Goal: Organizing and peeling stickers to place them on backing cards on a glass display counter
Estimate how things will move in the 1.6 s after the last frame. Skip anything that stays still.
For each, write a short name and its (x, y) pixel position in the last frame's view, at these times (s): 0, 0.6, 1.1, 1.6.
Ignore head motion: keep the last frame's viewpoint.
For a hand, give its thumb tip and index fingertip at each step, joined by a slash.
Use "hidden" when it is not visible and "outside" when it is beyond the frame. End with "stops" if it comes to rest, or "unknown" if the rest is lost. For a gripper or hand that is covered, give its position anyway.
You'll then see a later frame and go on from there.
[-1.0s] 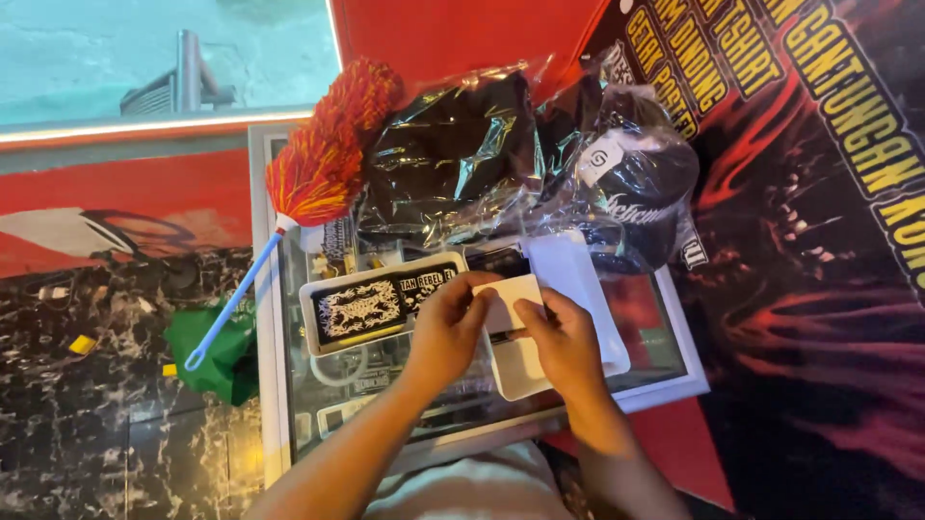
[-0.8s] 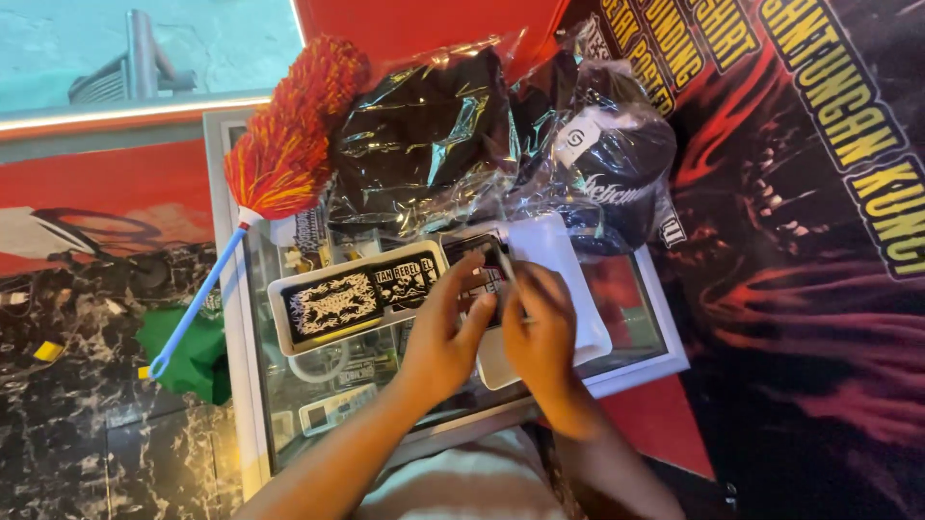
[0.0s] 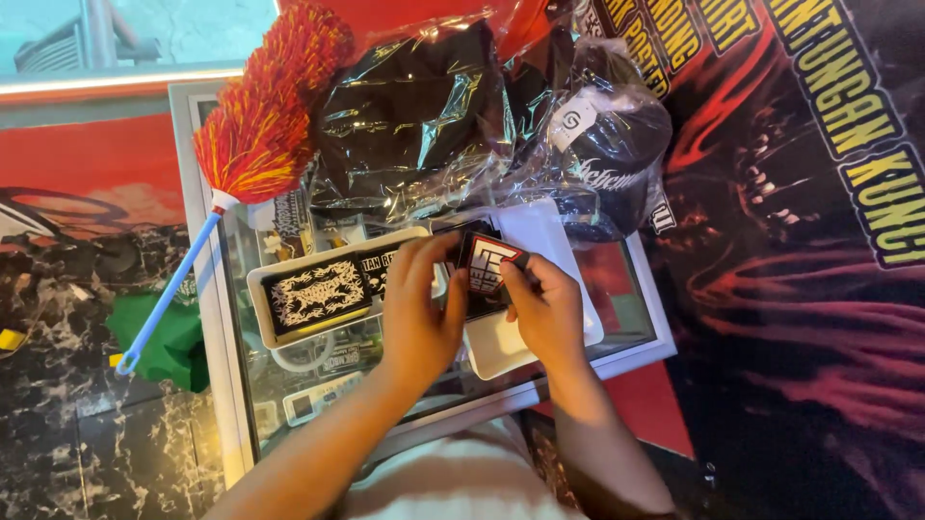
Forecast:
black sticker with white backing: (491, 269) (482, 254) (476, 278) (486, 281)
left hand: (458, 270)/(455, 235) (502, 287)/(486, 260) (478, 272)/(473, 296) (471, 264)/(459, 269)
right hand: (503, 266)/(497, 272) (476, 301)/(482, 260) (507, 282)/(517, 228) (504, 284)/(493, 273)

